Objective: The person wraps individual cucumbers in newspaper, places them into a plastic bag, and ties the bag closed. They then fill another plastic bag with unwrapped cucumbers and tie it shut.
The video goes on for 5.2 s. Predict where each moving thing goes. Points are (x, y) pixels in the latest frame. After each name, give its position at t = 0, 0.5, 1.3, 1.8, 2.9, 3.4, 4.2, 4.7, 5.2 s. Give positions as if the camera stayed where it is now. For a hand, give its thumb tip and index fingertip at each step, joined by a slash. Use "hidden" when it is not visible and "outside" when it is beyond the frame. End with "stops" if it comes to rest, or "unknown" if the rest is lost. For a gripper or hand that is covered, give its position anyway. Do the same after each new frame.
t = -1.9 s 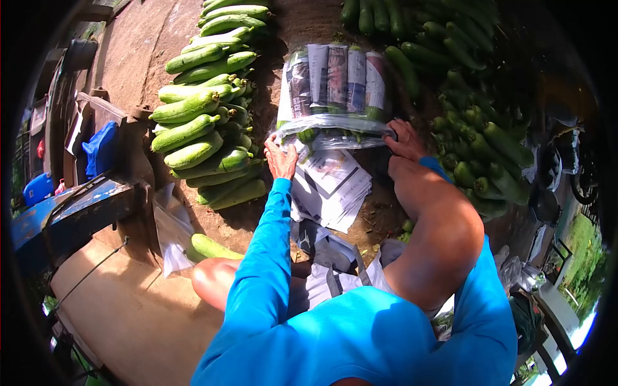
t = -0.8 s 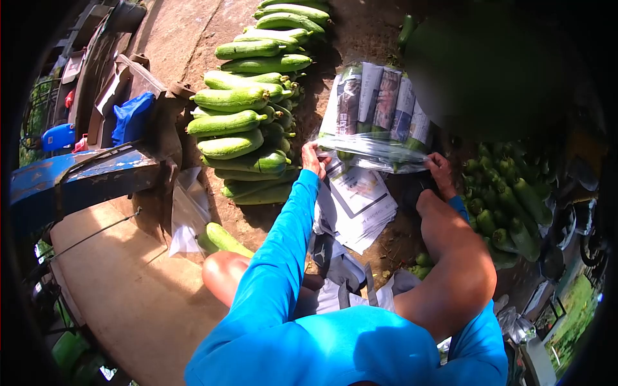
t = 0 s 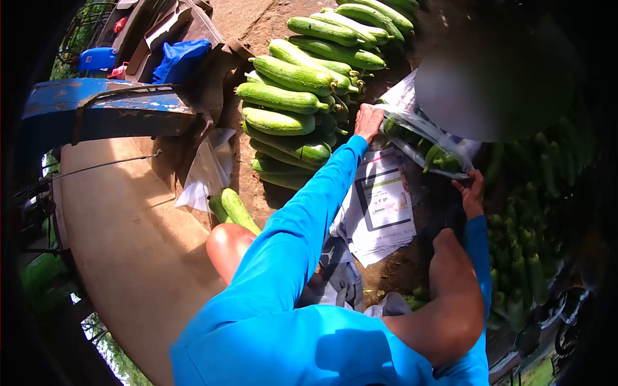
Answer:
clear plastic bag of wrapped cucumbers: (428, 130) (433, 119) (433, 119) (433, 119) (433, 119) (433, 119) (433, 119) (433, 119) (439, 123)
left hand: (381, 109)/(374, 106) (338, 242)/(334, 234) (346, 236)/(342, 225) (347, 238)/(342, 227) (351, 232)/(347, 222) (350, 232)/(346, 219) (338, 229)/(334, 221) (350, 221)/(349, 211) (389, 130)/(390, 102)
right hand: (482, 168)/(472, 167) (472, 179)/(475, 182) (466, 248)/(471, 244) (444, 216)/(452, 201) (420, 203)/(430, 176) (389, 243)/(400, 230) (392, 233)/(400, 225) (446, 185)/(449, 194) (447, 161)/(473, 168)

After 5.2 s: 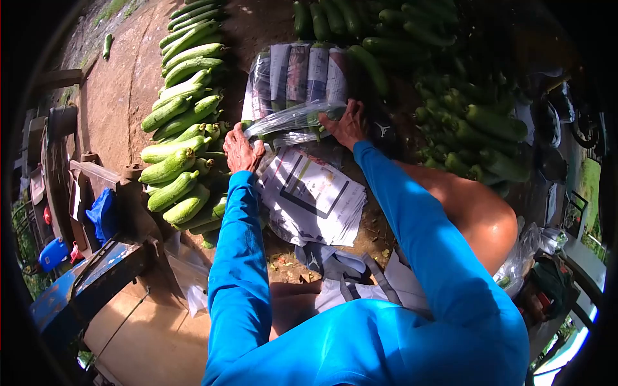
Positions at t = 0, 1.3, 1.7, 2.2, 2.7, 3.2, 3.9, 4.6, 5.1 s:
clear plastic bag of wrapped cucumbers: (296, 93) (297, 90) (294, 65) (345, 159) outside hidden hidden hidden hidden
left hand: (259, 140)/(241, 120) (221, 115)/(222, 118) (190, 57)/(196, 63) (95, 277)/(96, 301) unknown
right hand: (320, 116)/(352, 97) (343, 72)/(346, 83) (363, 8)/(369, 17) (557, 65)/(555, 90) unknown

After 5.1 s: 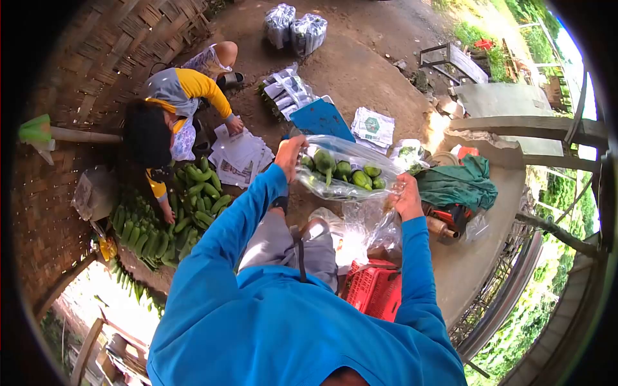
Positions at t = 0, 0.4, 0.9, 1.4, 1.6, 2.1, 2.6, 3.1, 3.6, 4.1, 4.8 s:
clear plastic bag of wrapped cucumbers: (346, 171) (363, 118) (337, 130) (330, 136) (326, 133) stops
left hand: (305, 140)/(303, 147) (338, 86)/(335, 90) (296, 108)/(297, 113) (287, 129)/(282, 131) (293, 187)/(294, 189) (310, 235)/(314, 236) (305, 236)/(312, 236) (302, 237)/(309, 236) (301, 237)/(308, 235) (303, 239)/(309, 238) (288, 281)/(293, 278)
right hand: (401, 171)/(403, 178) (408, 133)/(409, 138) (345, 159)/(340, 158) (333, 172)/(329, 172) (341, 174)/(337, 171) (338, 242)/(337, 234) (337, 241)/(338, 232) (337, 241)/(337, 235) (337, 241)/(337, 236) (330, 240)/(333, 236) (313, 223)/(315, 217)

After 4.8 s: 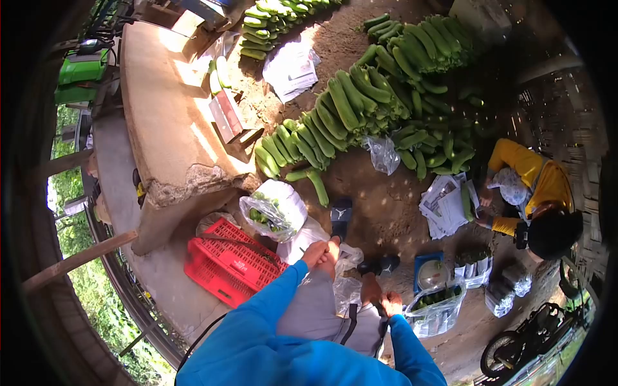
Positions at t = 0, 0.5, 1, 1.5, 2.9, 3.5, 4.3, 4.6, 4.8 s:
large light green cucumber: hidden hidden hidden hidden (255, 15) (250, 17) (243, 57) stops
newspaper sheet with gray framed print: (292, 70) (292, 70) (292, 70) (292, 70) (292, 70) (292, 70) (292, 70) (303, 75) (304, 65)
left hand: (327, 243)/(327, 249) (268, 192)/(270, 198) (244, 174)/(247, 181) (185, 150)/(191, 158) (246, 50)/(251, 55) (242, 50)/(247, 53) (237, 57)/(247, 60) stops
right hand: (381, 292)/(384, 293) (404, 251)/(401, 253) (411, 174)/(409, 181) (396, 118)/(394, 126) (255, 21)/(261, 11) (250, 16)/(258, 18) (294, 73)/(295, 63) (291, 87)/(301, 74) (289, 76)/(299, 65)

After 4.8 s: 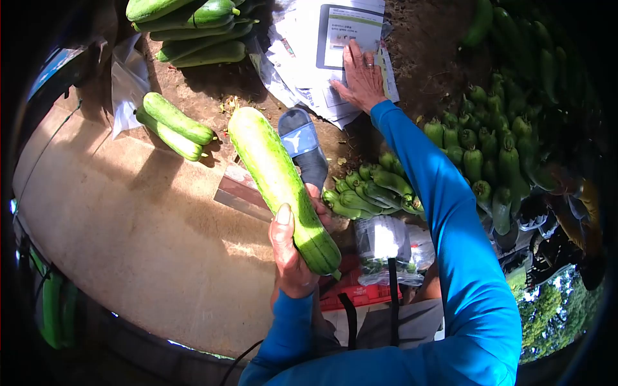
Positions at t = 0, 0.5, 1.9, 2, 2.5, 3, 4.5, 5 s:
large light green cucumber: (284, 190) (295, 194) (298, 194) (304, 194) (345, 100) (368, 87) (341, 78) (344, 61)
newspaper sheet with gray framed print: (351, 39) (342, 50) (351, 62) (351, 61) (355, 60) (357, 57) (348, 49) (347, 36)
left hand: (272, 210)/(311, 201) (286, 220)/(321, 205) (303, 223)/(323, 215) (310, 225)/(327, 217) (342, 133)/(327, 125) (352, 101)/(345, 83) (350, 98)/(347, 78) (344, 76)/(338, 48)
right hand: (337, 80)/(348, 47) (347, 94)/(340, 67) (363, 100)/(359, 95) (365, 104)/(362, 99) (377, 109)/(373, 102) (378, 110)/(377, 104) (367, 67)/(372, 60) (363, 82)/(351, 57)

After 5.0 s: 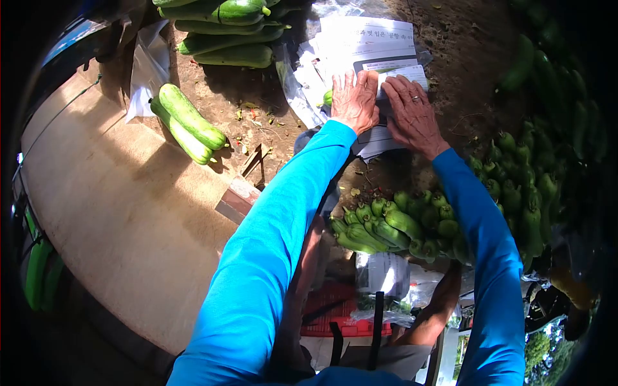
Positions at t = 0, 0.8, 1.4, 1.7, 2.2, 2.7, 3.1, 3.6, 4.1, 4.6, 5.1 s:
large light green cucumber: (377, 87) (376, 140) outside outside outside (500, 366) (507, 342) (505, 328) (513, 322) (518, 309) (528, 316)
newspaper sheet with gray framed print: (383, 60) (380, 143) outside outside outside (500, 366) (507, 341) (505, 328) (515, 320) (520, 307) (530, 315)
left hand: (374, 103)/(373, 72) (332, 201)/(326, 155) outside outside outside (498, 373)/(502, 363) (506, 348)/(506, 339) (504, 334)/(503, 326) (511, 326)/(509, 323) (518, 312)/(517, 307) (529, 318)/(529, 313)
right hand: (393, 114)/(386, 85) (369, 146)/(382, 143) outside/(416, 385) outside outside (497, 351)/(494, 349) (512, 330)/(512, 331) (510, 325)/(511, 323) (528, 318)/(529, 315) (527, 312)/(525, 305) (521, 320)/(523, 309)

